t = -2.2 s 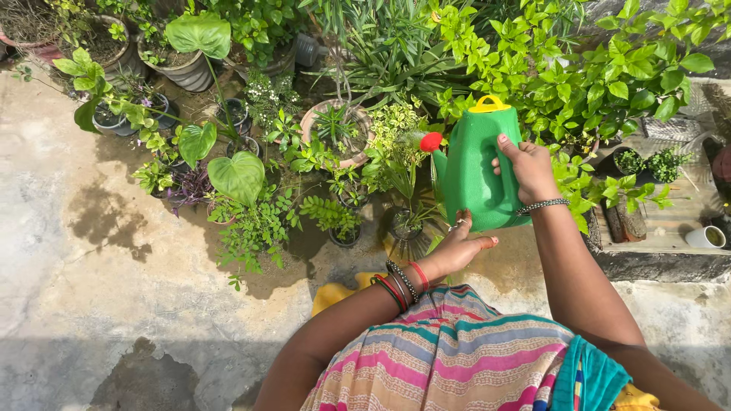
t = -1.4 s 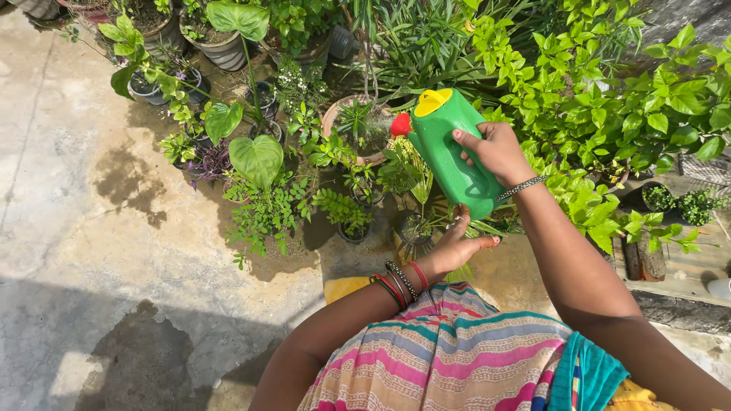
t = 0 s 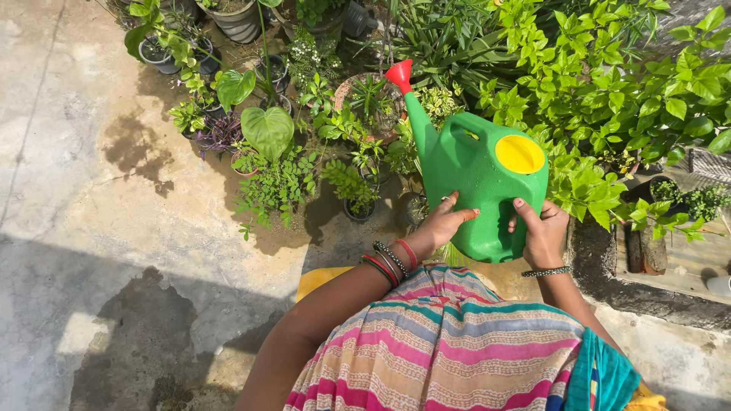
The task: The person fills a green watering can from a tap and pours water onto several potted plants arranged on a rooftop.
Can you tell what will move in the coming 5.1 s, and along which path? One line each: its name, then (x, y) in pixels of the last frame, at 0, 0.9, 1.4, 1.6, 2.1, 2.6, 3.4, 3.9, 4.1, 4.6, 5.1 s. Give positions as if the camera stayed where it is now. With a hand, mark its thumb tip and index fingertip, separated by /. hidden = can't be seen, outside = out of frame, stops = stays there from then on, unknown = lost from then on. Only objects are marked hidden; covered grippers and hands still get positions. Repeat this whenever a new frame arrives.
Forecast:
green watering can: (480, 188) (483, 197) (408, 313) outside outside outside outside outside outside outside outside
yellow watering can lid: (520, 154) (541, 177) (428, 279) (413, 370) outside outside outside outside outside outside outside
left hand: (478, 212)/(456, 194) (453, 227)/(449, 214) (394, 353)/(365, 347) outside outside outside outside outside outside outside outside
right hand: (518, 201)/(515, 208) (535, 226)/(521, 220) (469, 307)/(466, 310) (461, 374)/(458, 366) outside outside outside outside outside outside outside

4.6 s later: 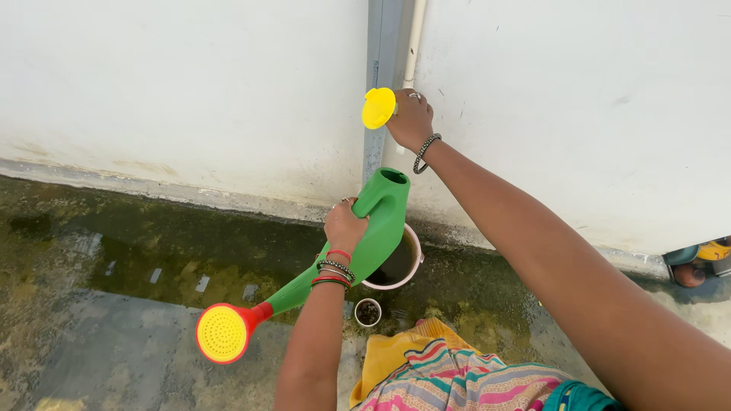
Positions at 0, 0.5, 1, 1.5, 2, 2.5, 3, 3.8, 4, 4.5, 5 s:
green watering can: (371, 231) (387, 211) (392, 202) (387, 203) stops
yellow watering can lid: (378, 107) (363, 103) (368, 125) stops
left hand: (366, 216)/(357, 200) (381, 202)/(369, 191) (378, 199)/(366, 191) (376, 204)/(363, 194) (376, 205)/(360, 194) (374, 206)/(360, 196) (377, 203)/(362, 191) (381, 205)/(365, 191) unknown
right hand: (384, 113)/(393, 96) (367, 107)/(373, 108) (371, 124)/(373, 117) stops

